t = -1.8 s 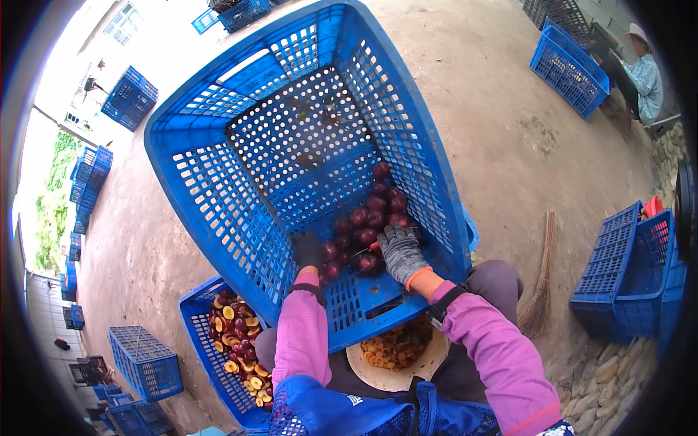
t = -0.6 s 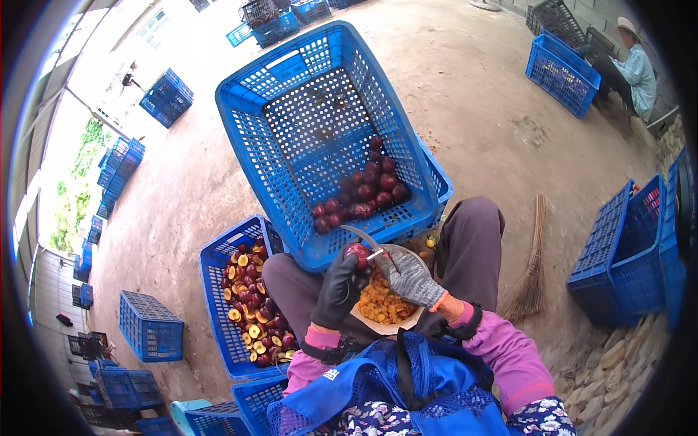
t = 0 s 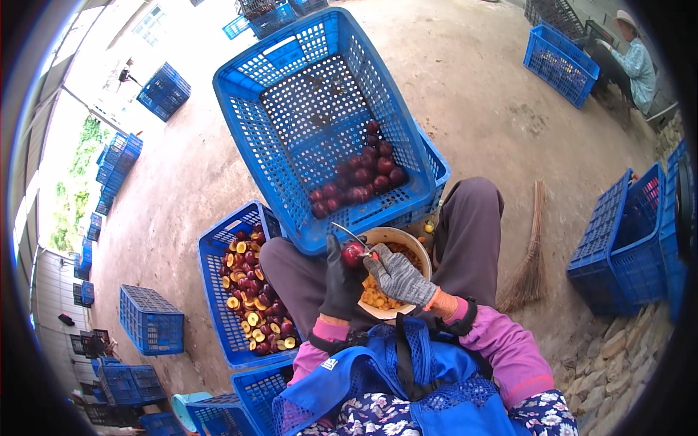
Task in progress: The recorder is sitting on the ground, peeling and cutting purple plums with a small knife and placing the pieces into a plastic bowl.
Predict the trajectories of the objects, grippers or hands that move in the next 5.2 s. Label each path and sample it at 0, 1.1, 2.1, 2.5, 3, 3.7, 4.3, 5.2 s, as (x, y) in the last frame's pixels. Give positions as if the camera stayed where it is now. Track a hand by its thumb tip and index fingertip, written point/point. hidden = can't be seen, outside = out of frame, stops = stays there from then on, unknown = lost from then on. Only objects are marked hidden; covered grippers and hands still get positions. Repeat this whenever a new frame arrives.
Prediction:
red-purple plum: (353, 254) (348, 246) (339, 234) (354, 243) (366, 238) (357, 241) (349, 226) (341, 225)
left hand: (330, 241)/(360, 242) (344, 240)/(349, 234) (344, 236)/(325, 223) (346, 243)/(356, 224) (364, 234)/(356, 216) (360, 244)/(348, 224) (351, 225)/(343, 212) (352, 228)/(328, 195)
right hand: (375, 271)/(370, 256) (368, 266)/(362, 248) (374, 272)/(366, 256) (372, 268)/(376, 250) (374, 261)/(381, 247) (374, 261)/(382, 253) (369, 255)/(379, 241) (378, 260)/(377, 252)

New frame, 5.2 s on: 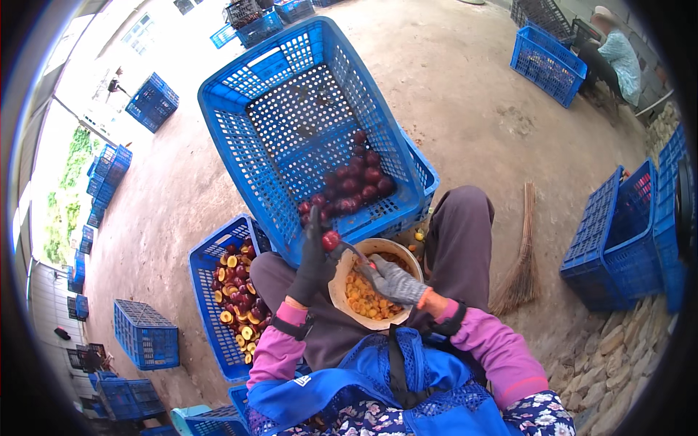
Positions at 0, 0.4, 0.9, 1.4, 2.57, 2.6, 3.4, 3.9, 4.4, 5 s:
red-handled curved knife: (362, 258) (358, 200) (366, 196) (366, 196) (366, 196) (366, 196) (367, 191) (365, 197) (361, 177) (367, 237)
red-purple plum: (330, 240) (330, 253) (346, 256) hidden (362, 264) (353, 269) hidden hidden hidden hidden
large red-purple plum: (318, 201) (318, 201) (318, 201) (318, 201) (318, 201) (318, 201) (318, 201) (317, 187) (314, 170) (346, 248)
left hand: (341, 242)/(316, 210) (315, 247)/(331, 247) (339, 250)/(353, 252) (354, 253)/(357, 255) (234, 311)/(233, 306) (226, 315)/(220, 308) (276, 277)/(278, 267) (323, 209)/(315, 206) (312, 170)/(318, 164) (325, 239)/(347, 236)
right hand: (369, 272)/(367, 264) (368, 205)/(372, 201) (345, 260)/(354, 253) (369, 266)/(364, 250) (360, 242)/(356, 271) (354, 244)/(350, 274) (373, 196)/(377, 190) (371, 203)/(370, 195) (366, 187)/(369, 182) (375, 261)/(370, 251)

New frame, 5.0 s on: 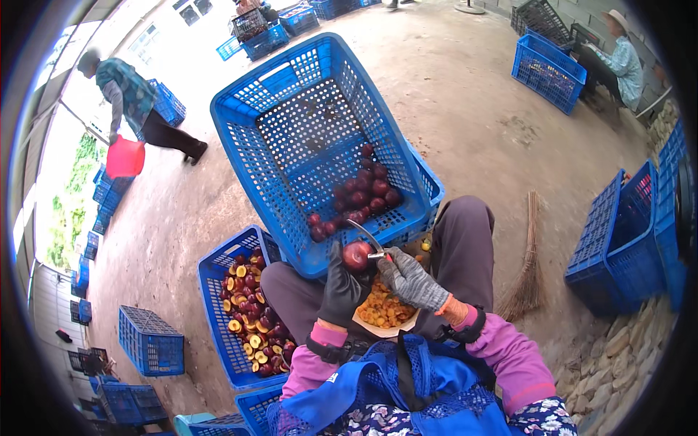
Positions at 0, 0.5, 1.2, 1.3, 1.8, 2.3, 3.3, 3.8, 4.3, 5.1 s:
red-handled curved knife: (377, 246) (382, 255) (364, 253) (367, 253) (353, 257) (375, 270) (371, 275) (370, 269) (385, 267) (378, 251)
large red-purple plum: (358, 256) (376, 269) (353, 264) (357, 261) (353, 251) (360, 258) (355, 266) (351, 256) (366, 257) (327, 235)
left hand: (337, 247)/(359, 245) (363, 264)/(376, 257) (368, 267)/(359, 252) (371, 262)/(362, 247) (353, 255)/(348, 240) (372, 264)/(352, 244) (358, 262)/(352, 254) (355, 253)/(350, 241) (366, 264)/(346, 243) (338, 243)/(324, 213)
right hand: (384, 269)/(380, 259) (395, 277)/(391, 265) (382, 285)/(372, 265) (380, 284)/(372, 262) (374, 297)/(363, 283) (381, 286)/(387, 271) (377, 282)/(383, 278) (376, 276)/(383, 271) (379, 274)/(380, 259) (370, 268)/(369, 259)

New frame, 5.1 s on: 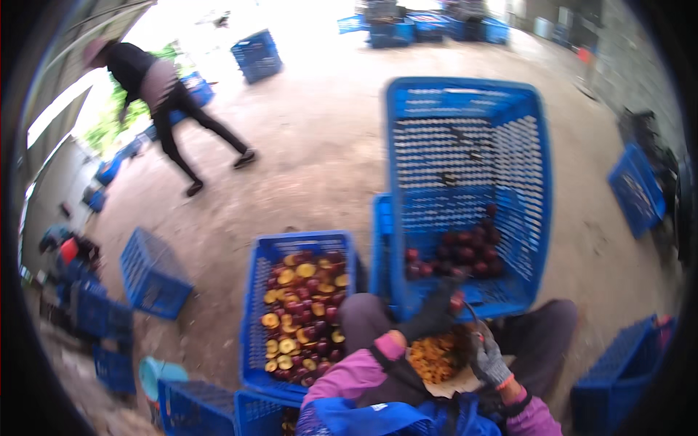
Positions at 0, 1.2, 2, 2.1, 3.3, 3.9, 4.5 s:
red-handled curved knife: (476, 322) (482, 273) (482, 273) (482, 273) (482, 273) (476, 272) (454, 279)
large red-purple plum: (456, 300) (473, 349) hidden hidden (303, 372) hidden hidden
left hand: (460, 309)/(463, 277) (473, 344)/(469, 339) (487, 338)/(479, 344) (493, 337)/(484, 343) (311, 377)/(310, 360) (313, 397)/(311, 394) (427, 273)/(416, 269)
right hand: (470, 340)/(470, 329) (479, 353)/(480, 339) (463, 341)/(465, 331) (476, 335)/(466, 330) (427, 329)/(413, 337) (505, 270)/(507, 272) (479, 276)/(480, 272)

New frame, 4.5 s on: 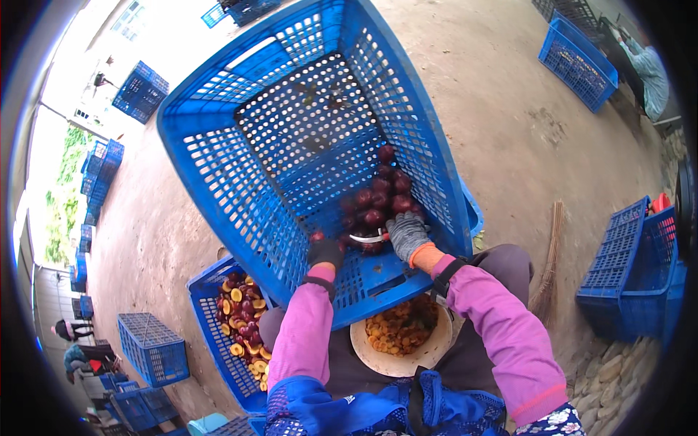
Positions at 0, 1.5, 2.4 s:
red-handled curved knife: (377, 238) (399, 302) (390, 307)
dark purple plum: hidden (389, 355) (375, 339)
left hand: (339, 247)/(329, 246) (404, 374)/(410, 351) (353, 342)/(369, 339)
right hand: (393, 233)/(395, 226) (409, 345)/(403, 333) (402, 352)/(400, 336)

